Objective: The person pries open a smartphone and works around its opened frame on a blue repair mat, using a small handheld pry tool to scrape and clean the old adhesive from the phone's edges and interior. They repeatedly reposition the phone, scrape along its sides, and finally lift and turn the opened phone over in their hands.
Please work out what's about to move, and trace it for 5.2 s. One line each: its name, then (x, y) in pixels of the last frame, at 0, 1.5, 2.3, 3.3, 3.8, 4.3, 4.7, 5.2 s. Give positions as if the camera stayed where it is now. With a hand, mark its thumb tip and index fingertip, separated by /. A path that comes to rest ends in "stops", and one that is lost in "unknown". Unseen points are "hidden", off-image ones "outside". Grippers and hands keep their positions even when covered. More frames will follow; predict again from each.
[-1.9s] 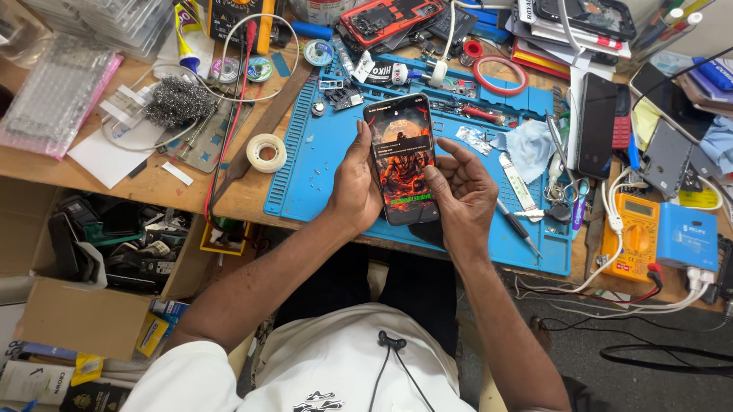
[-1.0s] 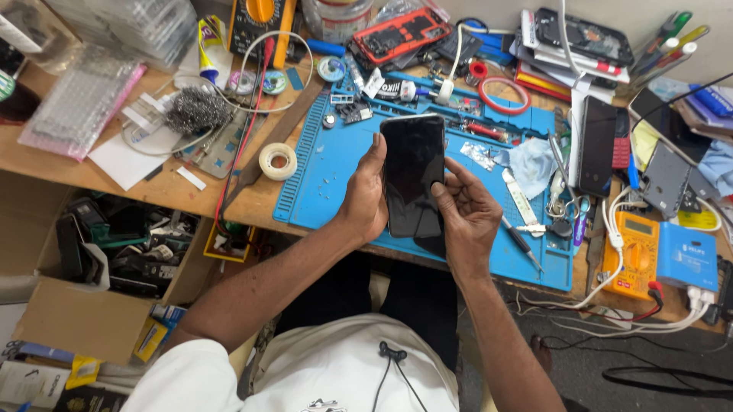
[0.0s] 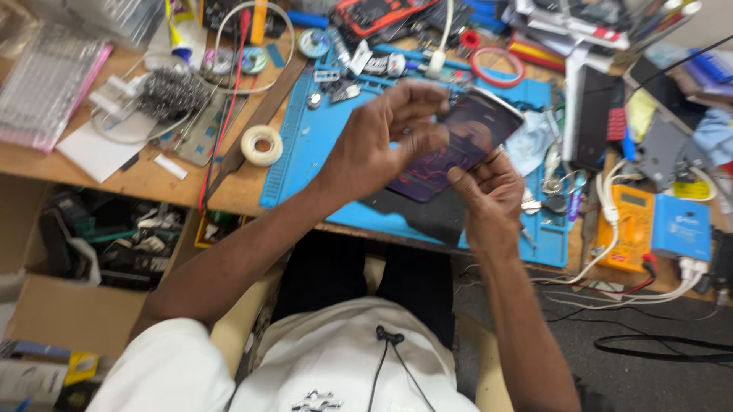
smartphone with exposed back: (458, 144) (423, 180) (412, 176) (414, 182) (417, 175) (416, 172) (412, 175) (397, 175)
black and silver precision screwdriver: (526, 237) (526, 237) (526, 237) (526, 237) (526, 237) (510, 206) (489, 126) (437, 152)
left hand: (438, 132)/(443, 108) (394, 175)/(405, 160) (382, 170)/(388, 144) (374, 228)/(383, 182) (419, 272)/(434, 208) (439, 287)/(450, 212) (445, 295)/(455, 215) (433, 295)/(444, 231)
right hand: (449, 175)/(462, 149) (437, 188)/(441, 172) (435, 186)/(436, 169) (452, 192)/(440, 171) (530, 163)/(533, 150) (509, 221)/(521, 210) (473, 155)/(530, 103) (429, 177)/(486, 134)

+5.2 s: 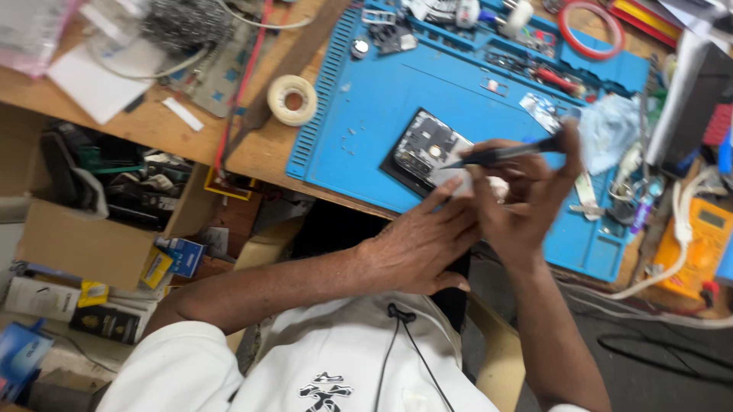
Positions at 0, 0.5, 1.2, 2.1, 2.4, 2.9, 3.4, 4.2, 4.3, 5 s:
smartphone with exposed back: (441, 160) (455, 167) (455, 167) (455, 167) (459, 162) (460, 163) (459, 162) (472, 158) stops
black and silver precision screwdriver: (507, 150) (403, 129) (417, 123) (509, 122) (519, 144) (514, 143) (514, 142) (505, 131) (506, 125) (496, 128)
left hand: (456, 289)/(478, 223) (314, 148)/(313, 133) (357, 159)/(351, 151) (390, 174)/(397, 133) (418, 213)/(437, 169) (421, 221)/(437, 172) (421, 218)/(437, 171) (431, 216)/(452, 165) (435, 215)/(453, 165) (426, 212)/(449, 165)
right hand: (477, 167)/(566, 133) (396, 148)/(446, 105) (407, 140)/(470, 94) (488, 136)/(580, 102) (500, 156)/(589, 126) (489, 156)/(569, 124) (488, 156)/(568, 125) (475, 153)/(522, 108) (480, 145)/(513, 100) (464, 144)/(481, 103)

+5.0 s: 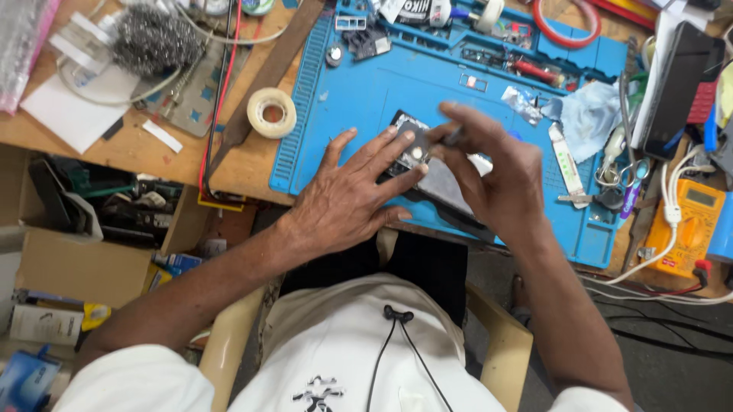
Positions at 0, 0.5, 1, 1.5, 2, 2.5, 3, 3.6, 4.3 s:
black and silver precision screwdriver: (451, 138) (452, 140) (446, 142) (435, 144) (470, 153) (418, 146) (488, 156) (480, 161) (481, 161)
left hand: (404, 218)/(422, 170) (402, 215)/(420, 169) (399, 218)/(419, 171) (400, 218)/(419, 170) (334, 169)/(340, 153) (296, 158)/(300, 139) (369, 191)/(386, 165) (383, 197)/(397, 170) (383, 197)/(397, 171)
right hand: (433, 150)/(444, 109) (432, 133)/(468, 88) (429, 156)/(450, 108) (421, 151)/(433, 115) (444, 158)/(517, 121) (402, 145)/(446, 113) (470, 153)/(546, 121) (464, 157)/(532, 128) (466, 160)/(535, 129)

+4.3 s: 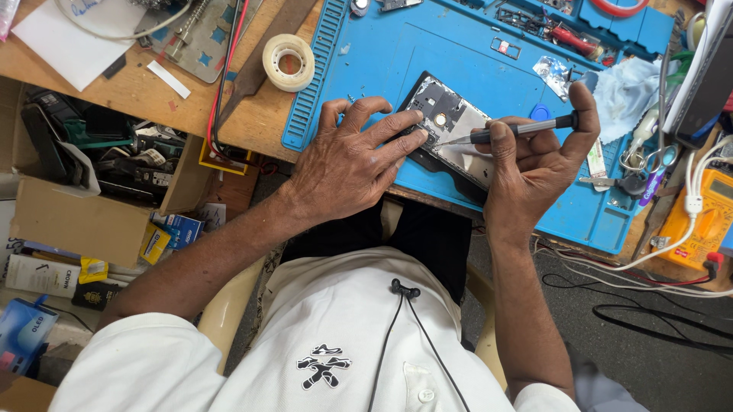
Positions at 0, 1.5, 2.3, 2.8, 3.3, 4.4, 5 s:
smartphone with exposed back: (462, 136) (458, 136) (460, 140) (455, 142) (449, 146) (468, 147) (470, 143)
black and silver precision screwdriver: (510, 130) (466, 134) (473, 128) (459, 127) (456, 131) (399, 89) (574, 99)
left hand: (402, 163)/(419, 136) (400, 163)/(418, 136) (410, 151)/(449, 108) (409, 152)/(446, 108) (410, 152)/(444, 113) (294, 83)/(298, 61) (427, 162)/(451, 108)
right hand: (494, 128)/(573, 98) (446, 143)/(472, 106) (446, 132)/(479, 85) (443, 141)/(463, 99) (441, 137)/(466, 89) (389, 93)/(426, 47) (568, 92)/(662, 72)

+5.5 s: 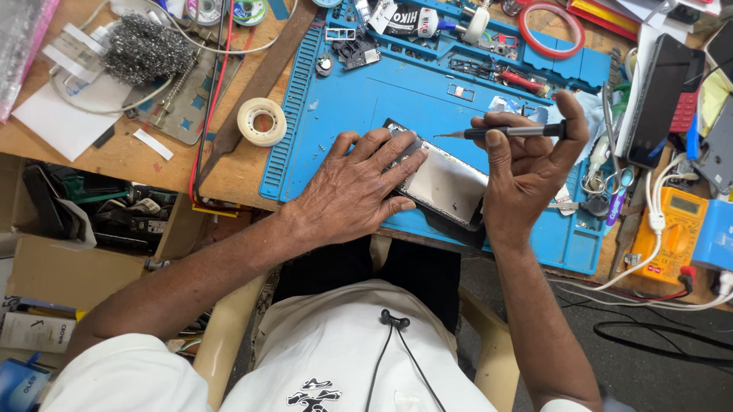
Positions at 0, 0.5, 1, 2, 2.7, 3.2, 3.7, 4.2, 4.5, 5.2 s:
black and silver precision screwdriver: (504, 132) (512, 147) (520, 159) (488, 152) (491, 153) (489, 152) (487, 152) (488, 153) (489, 154) (498, 146)
left hand: (409, 209)/(420, 154) (407, 212)/(418, 139) (407, 210)/(419, 151) (403, 223)/(420, 146) (405, 220)/(421, 144) (404, 220)/(423, 143) (405, 222)/(422, 142) (397, 218)/(412, 155) (396, 219)/(412, 158) (413, 169)/(424, 145)
right hand: (492, 132)/(557, 106) (504, 145)/(582, 128) (510, 158)/(594, 146) (475, 155)/(529, 128) (479, 155)/(535, 130) (479, 155)/(535, 132) (475, 156)/(529, 133) (479, 156)/(536, 132) (480, 156)/(537, 135) (496, 144)/(552, 117)

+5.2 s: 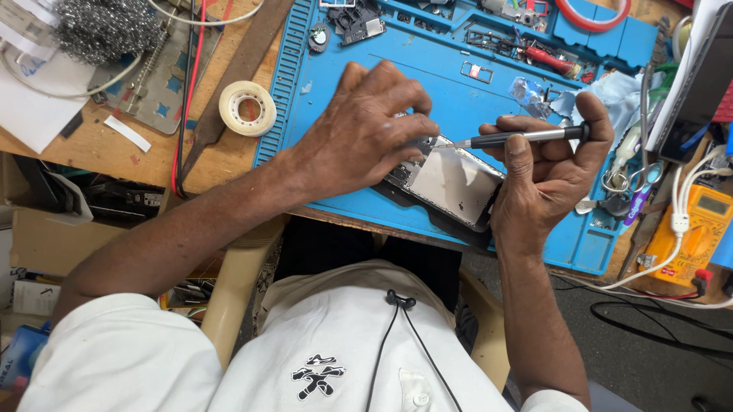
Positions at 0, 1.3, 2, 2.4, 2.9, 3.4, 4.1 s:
black and silver precision screwdriver: (513, 137) (513, 159) (523, 164) (512, 134) (505, 129) (529, 134) (487, 148)
left hand: (418, 161)/(430, 136) (429, 162)/(420, 142) (428, 144)/(422, 139) (409, 87)/(397, 124) (409, 95)/(394, 125) (419, 107)/(427, 96) (411, 157)/(429, 132)
right hand: (512, 136)/(579, 106) (502, 163)/(576, 148) (516, 166)/(601, 156) (493, 138)/(589, 122) (485, 133)/(575, 113) (517, 139)/(623, 121) (466, 150)/(524, 125)

